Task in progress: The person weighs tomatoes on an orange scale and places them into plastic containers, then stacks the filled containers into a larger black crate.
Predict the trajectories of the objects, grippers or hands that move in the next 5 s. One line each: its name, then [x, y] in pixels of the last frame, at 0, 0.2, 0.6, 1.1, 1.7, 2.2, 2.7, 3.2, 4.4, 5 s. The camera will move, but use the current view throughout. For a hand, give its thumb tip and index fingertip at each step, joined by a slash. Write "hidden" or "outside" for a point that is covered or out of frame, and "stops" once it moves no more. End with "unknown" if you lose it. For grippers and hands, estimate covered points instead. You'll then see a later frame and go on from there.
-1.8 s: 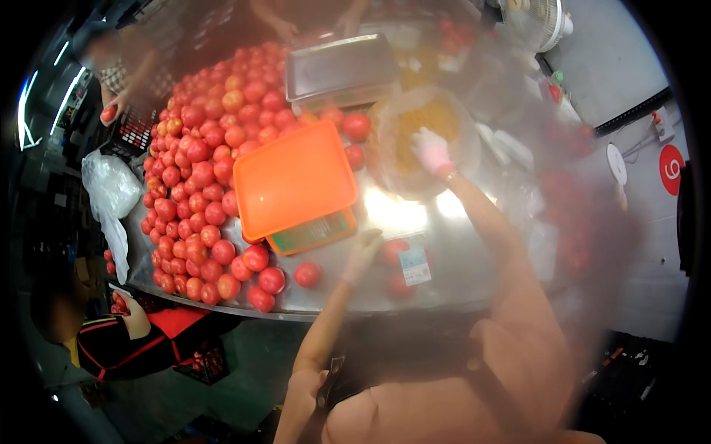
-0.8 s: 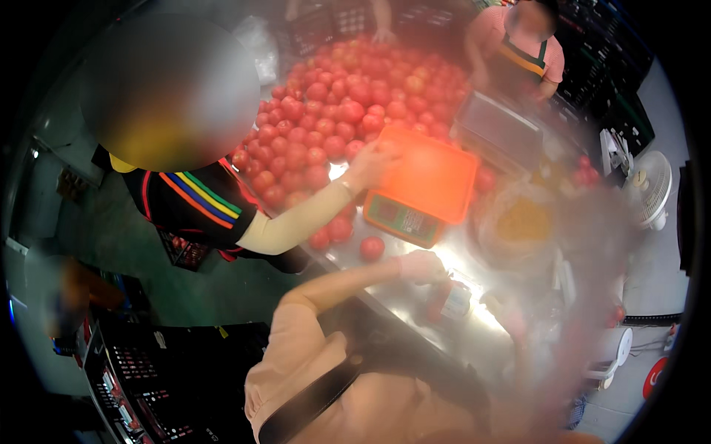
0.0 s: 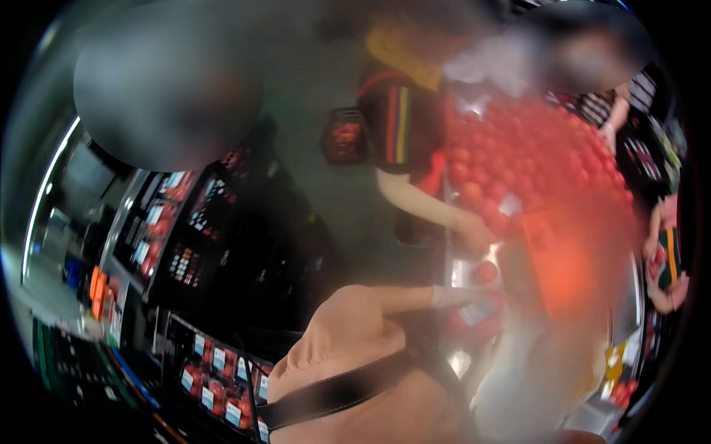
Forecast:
clear labeled clamshell container of tomatoes: [473, 314] [404, 237] [190, 165] [204, 198] hidden hidden hidden hidden hidden hidden
left hand: [482, 301]/[499, 304] [394, 208]/[407, 207] [173, 166]/[184, 162] [206, 225]/[201, 223] [428, 295]/[427, 294] [467, 345]/[462, 342] [471, 345]/[463, 341] [470, 339]/[463, 337] [480, 348]/[497, 334] [476, 351]/[489, 340]
right hand: [489, 337]/[499, 321] [481, 317]/[489, 300] [477, 319]/[485, 307] [459, 338]/[466, 330] [547, 380]/[555, 374] [600, 436]/[602, 434] [600, 434]/[607, 429] unknown

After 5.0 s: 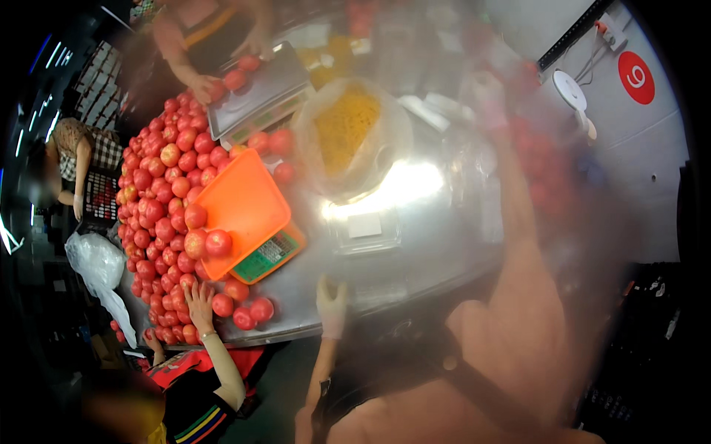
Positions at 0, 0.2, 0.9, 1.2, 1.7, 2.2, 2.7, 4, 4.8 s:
red tomato: [219, 243] [219, 243] [219, 243] [219, 243] [219, 243] [219, 243] [219, 243] [388, 261] [383, 280]
red tomato: [197, 243] [197, 243] [197, 243] [197, 243] [197, 243] [197, 243] [197, 243] [357, 273] [351, 269]
strip of white absorbent pads: [471, 94] [444, 110] [307, 236] [276, 242] [376, 151] [432, 188] stops
white absorbent pad: hidden hidden [361, 264] [366, 279] [370, 284] [366, 273] [345, 284] hidden hidden
left hand: [340, 287]/[325, 275] [344, 283]/[330, 272] [289, 260]/[282, 246] [262, 268]/[258, 252] [350, 193]/[344, 175] [352, 281]/[336, 271] [255, 276]/[239, 270] [362, 280]/[351, 261] [344, 270]/[329, 253]
right hand: [470, 80]/[466, 77] [433, 119]/[423, 114] [384, 237]/[389, 233] [381, 268]/[384, 260] [381, 273]/[385, 263] [376, 274]/[375, 268] [275, 252]/[263, 236] [385, 270]/[382, 249] [387, 291]/[375, 269]

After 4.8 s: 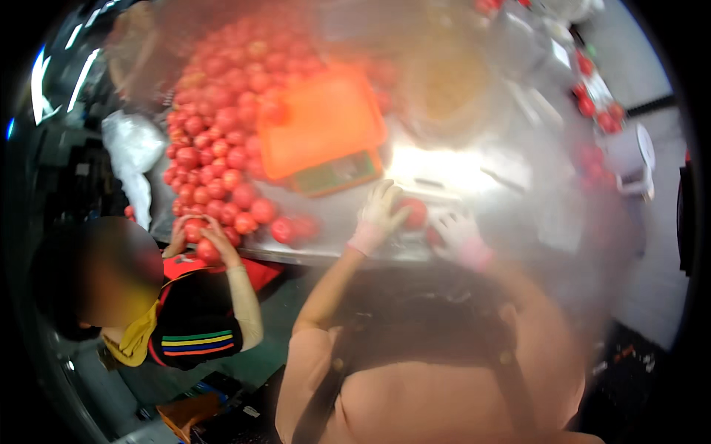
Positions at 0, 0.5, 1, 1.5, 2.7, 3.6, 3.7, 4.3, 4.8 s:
clear labeled clamshell container: [424, 209] [424, 209] [440, 212] [431, 226] [437, 217] [357, 278] [341, 307] outside hidden
red tomato: [274, 111] [275, 105] [425, 219] hidden hidden hidden hidden hidden hidden
left hand: [406, 211]/[398, 189] [294, 111]/[282, 98] [420, 222]/[425, 204] [392, 242]/[391, 229] [425, 186]/[420, 175] [345, 273]/[325, 245] [321, 300]/[295, 278] outside [272, 437]/outside
right hand: [436, 247]/[434, 221] [435, 252]/[432, 225] [471, 219]/[476, 211] [467, 246]/[472, 223] [439, 174]/[444, 178] [389, 245]/[375, 238] [375, 260]/[356, 254] [386, 247]/[372, 237] [420, 222]/[413, 209]

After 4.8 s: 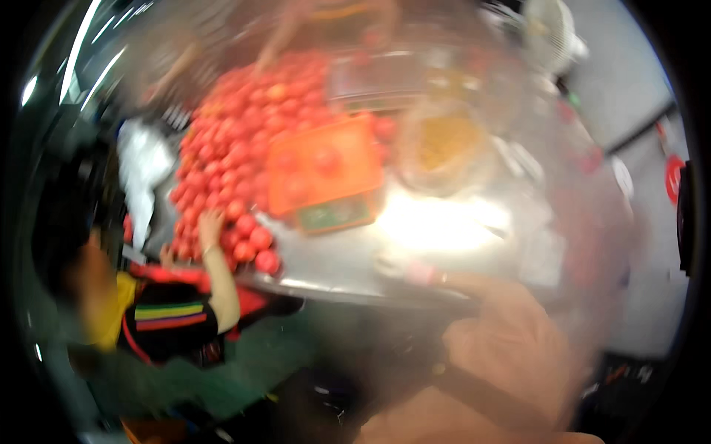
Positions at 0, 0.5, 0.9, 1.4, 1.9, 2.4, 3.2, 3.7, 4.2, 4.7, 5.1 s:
clear labeled clamshell container: hidden hidden [496, 103] [402, 264] stops
red tomato: [327, 161] [327, 161] [327, 161] [327, 161] [327, 161] [327, 161] [327, 161] [327, 161] [319, 175] [342, 186] [418, 285]
red tomato: [294, 189] [294, 189] [294, 189] [294, 189] [294, 189] [294, 189] [294, 189] [294, 189] [294, 199] [300, 206] [394, 286]
strip of white absorbent pads: [476, 226] [476, 226] [476, 226] [476, 226] [477, 208] [463, 223] [467, 226] [477, 218] stops
white absorbent pad: hidden hidden hidden hidden hidden [417, 219] [403, 288] [394, 272] stops
left hand: outside [347, 286]/[345, 287] [340, 291]/[339, 294] [336, 273]/[331, 264] [367, 281]/[352, 265] [440, 239]/[438, 227] [372, 287]/[361, 269] [348, 253]/[339, 243] [312, 210]/[291, 186] [288, 204]/[306, 200] [396, 299]/[397, 274]
right hand: [379, 271]/[374, 259] [499, 99]/[503, 97] [506, 96]/[508, 93] [445, 256]/[436, 247] [481, 216]/[483, 217] [457, 233]/[458, 231] [440, 238]/[442, 237] [401, 275]/[404, 271] [323, 187]/[313, 165] [350, 167]/[341, 177] [420, 296]/[415, 276]

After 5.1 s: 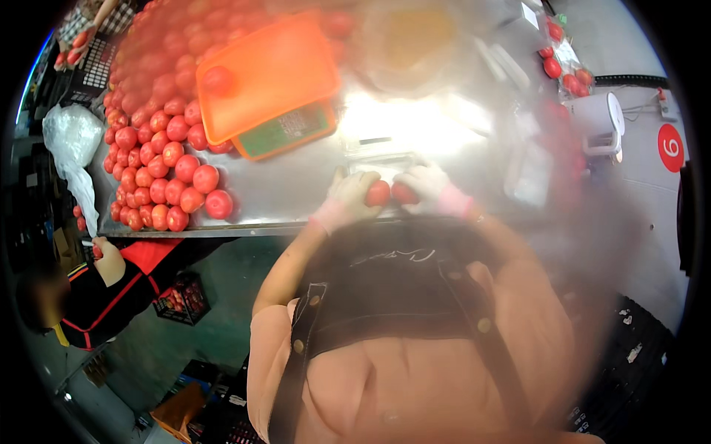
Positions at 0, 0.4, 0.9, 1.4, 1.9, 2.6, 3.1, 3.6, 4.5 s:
clear labeled clamshell container: [384, 172] [384, 172] [384, 172] [384, 172] [384, 172] [388, 181] [384, 185] [362, 144] [362, 144]
red tomato: [219, 81] [219, 81] [223, 77] [397, 148] [410, 150] [400, 165] hidden hidden hidden
left hand: [379, 206]/[377, 178] [396, 212]/[393, 182] [413, 209]/[406, 185] [407, 204]/[411, 179] [407, 213]/[426, 168] [370, 179]/[359, 150] [367, 207]/[368, 191] [318, 150]/[318, 135] [334, 129]/[317, 112]
right hand: [406, 202]/[398, 179] [401, 204]/[392, 170] [224, 96]/[222, 61] [402, 154]/[393, 136] [439, 115]/[448, 105] [451, 108]/[425, 106] [441, 197]/[438, 190] [398, 46]/[402, 41] [397, 18]/[398, 19]

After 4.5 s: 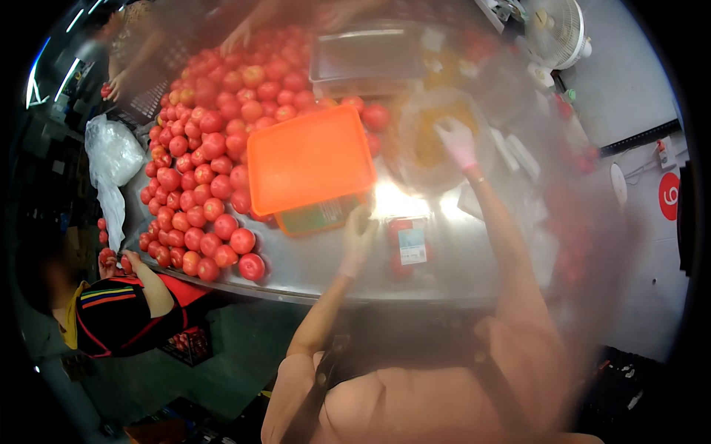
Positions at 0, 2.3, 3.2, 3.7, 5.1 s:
red tomato: [375, 117] hidden [383, 125] [378, 113] [333, 161]
red tomato: hidden hidden hidden [283, 76] [299, 170]
left hand: [375, 223]/[362, 205] outside [296, 106]/[279, 91] [299, 82]/[287, 75] [153, 273]/[157, 265]
right hand: [437, 127]/[438, 127] [362, 291]/[355, 285] [389, 143]/[385, 118] [378, 128]/[384, 105] [280, 265]/[289, 280]

